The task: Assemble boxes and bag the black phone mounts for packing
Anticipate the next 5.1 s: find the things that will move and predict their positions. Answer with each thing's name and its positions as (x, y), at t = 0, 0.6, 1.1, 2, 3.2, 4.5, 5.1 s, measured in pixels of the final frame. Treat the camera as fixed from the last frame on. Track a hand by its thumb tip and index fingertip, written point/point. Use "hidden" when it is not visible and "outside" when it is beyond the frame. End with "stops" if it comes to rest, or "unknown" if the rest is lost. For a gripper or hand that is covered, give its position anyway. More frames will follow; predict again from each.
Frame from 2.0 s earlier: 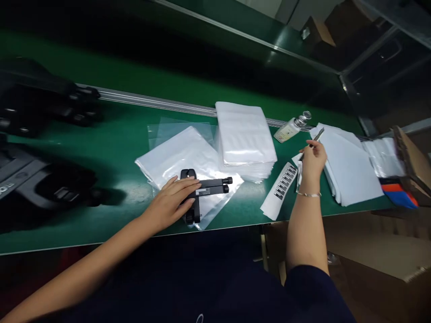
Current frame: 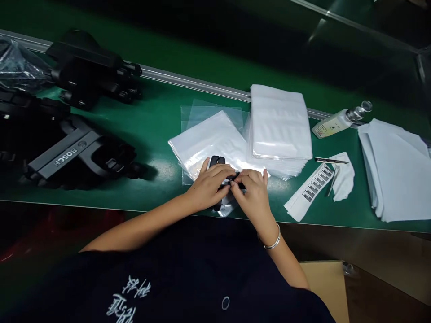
black phone mount: (224, 178) (228, 181) (227, 182) (229, 183) (282, 185) hidden (255, 188)
clear plastic bag: (217, 157) (217, 157) (217, 157) (217, 157) (217, 157) (222, 172) (234, 192)
left hand: (225, 185)/(235, 177) (223, 191)/(229, 173) (223, 191)/(228, 173) (219, 195)/(227, 189) (233, 221)/(244, 204) (219, 195)/(218, 198) (240, 208)/(231, 214)
right hand: (233, 184)/(233, 187) (240, 180)/(237, 188) (239, 180)/(237, 186) (251, 184)/(249, 173) (298, 202)/(283, 184) unknown

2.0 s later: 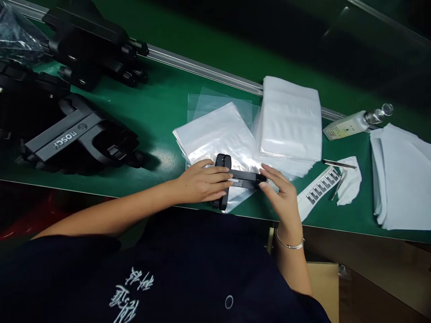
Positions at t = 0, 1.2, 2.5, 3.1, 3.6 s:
black phone mount: (234, 179) (292, 186) hidden (262, 187) (228, 176)
clear plastic bag: (221, 149) (221, 149) (226, 166) (238, 188) (250, 199)
left hand: (224, 191)/(232, 185) (235, 217)/(247, 201) (223, 191)/(222, 193) (245, 206)/(235, 211) (273, 253)/(284, 247)
right hand: (258, 182)/(256, 170) (308, 205)/(292, 184) unknown

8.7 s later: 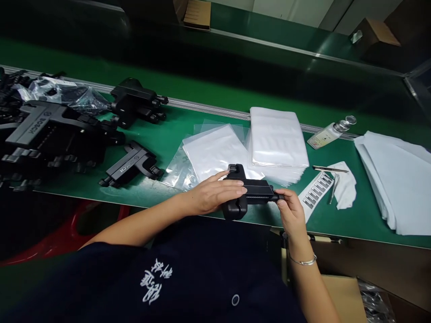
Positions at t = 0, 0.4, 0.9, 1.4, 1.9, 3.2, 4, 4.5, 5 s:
black phone mount: (246, 192) (239, 204) (240, 194) (236, 183) (231, 179) (239, 181) (231, 164) (239, 167) (234, 165)
left hand: (227, 198)/(243, 195) (232, 186)/(234, 179) (229, 195)/(226, 174) (223, 178)/(222, 164) (216, 170)/(217, 163) (225, 174)/(224, 163) (208, 145)/(220, 150) (221, 147)/(233, 156) (218, 146)/(228, 156)
right hand: (278, 200)/(276, 192) (272, 223)/(269, 207) (281, 195)/(268, 191) (264, 185)/(257, 187) (257, 183)/(254, 182) (265, 182)/(260, 186) (235, 208)/(228, 198) (226, 218)/(220, 208) (251, 212)/(254, 190)

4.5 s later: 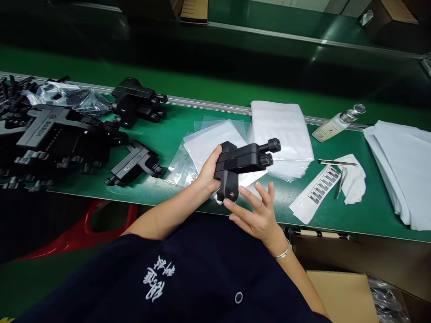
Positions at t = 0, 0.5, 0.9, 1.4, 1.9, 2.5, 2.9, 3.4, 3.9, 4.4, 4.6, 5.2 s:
black phone mount: (240, 162) (235, 161) (251, 182) (245, 192) (251, 188) (236, 186) (223, 185) (223, 171) (229, 171) stops
white strip of barcode labels: (316, 193) (316, 193) (316, 193) (316, 193) (316, 193) (316, 193) (316, 193) (316, 193) (311, 212) (301, 208) (301, 202) (320, 190)
small barcode label: hidden hidden hidden hidden hidden hidden hidden hidden hidden (315, 215) (347, 223) (317, 188)
left hand: (221, 142)/(233, 152) (217, 141)/(229, 152) (242, 184)/(249, 152) (238, 171)/(251, 160) (217, 202)/(226, 160) (211, 172)/(226, 174) (223, 160)/(234, 163) (221, 157)/(219, 147) (308, 216)/(310, 201) (316, 214)/(311, 211) (303, 212)/(306, 203) (231, 163)/(236, 157)
right hand: (228, 214)/(221, 204) (252, 208)/(255, 185) (273, 180)/(262, 174) (258, 182)/(245, 181) (266, 204)/(278, 174) (259, 185)/(258, 186) (225, 197)/(229, 180) (314, 216)/(333, 215) (314, 236)/(320, 220) (318, 225)/(315, 224) (335, 236)/(339, 227) (317, 195)/(317, 191)

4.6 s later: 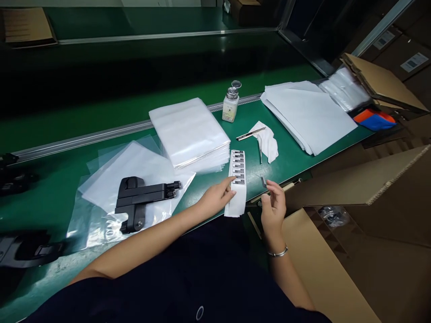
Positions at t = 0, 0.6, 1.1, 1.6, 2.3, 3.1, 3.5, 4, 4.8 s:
black phone mount: (143, 197) (144, 199) (157, 204) (156, 206) (156, 206) (156, 206) (153, 205) (153, 206) (162, 203)
white strip of barcode labels: (236, 182) (247, 164) stops
small barcode label: (264, 182) (232, 166) (164, 202) (161, 204) (161, 203) (160, 203) (159, 204) (159, 204) (168, 202)
left hand: (234, 192)/(237, 182) (140, 189)/(149, 178) (152, 205)/(158, 190) (152, 205)/(158, 190) (152, 205)/(158, 190) (152, 205)/(158, 190) (149, 217)/(158, 209) (150, 221)/(159, 210) (156, 215)/(166, 206)
right hand: (260, 198)/(260, 189) (234, 172)/(234, 168) (164, 193)/(171, 198) (160, 195)/(170, 199) (160, 195)/(169, 199) (160, 195)/(170, 199) (161, 195)/(168, 200) (161, 195)/(168, 200) (180, 197)/(174, 182)

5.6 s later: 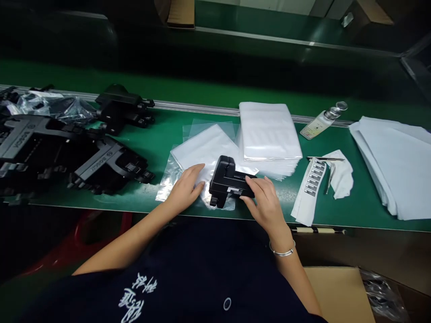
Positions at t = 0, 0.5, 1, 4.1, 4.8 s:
black phone mount: (229, 182) (257, 170) (264, 166) (280, 230) (231, 179)
small barcode label: (235, 191) (262, 179) hidden hidden (236, 183)
clear plastic bag: (210, 160) (210, 160) (212, 169) (230, 179) (238, 179)
left hand: (204, 181)/(206, 165) (211, 192)/(217, 188) (202, 215)/(211, 201) (231, 190)/(234, 193) (256, 212)/(277, 203)
right hand: (243, 195)/(242, 176) (265, 193)/(279, 176) (273, 178)/(265, 169) (287, 229)/(275, 211) (245, 197)/(247, 182)

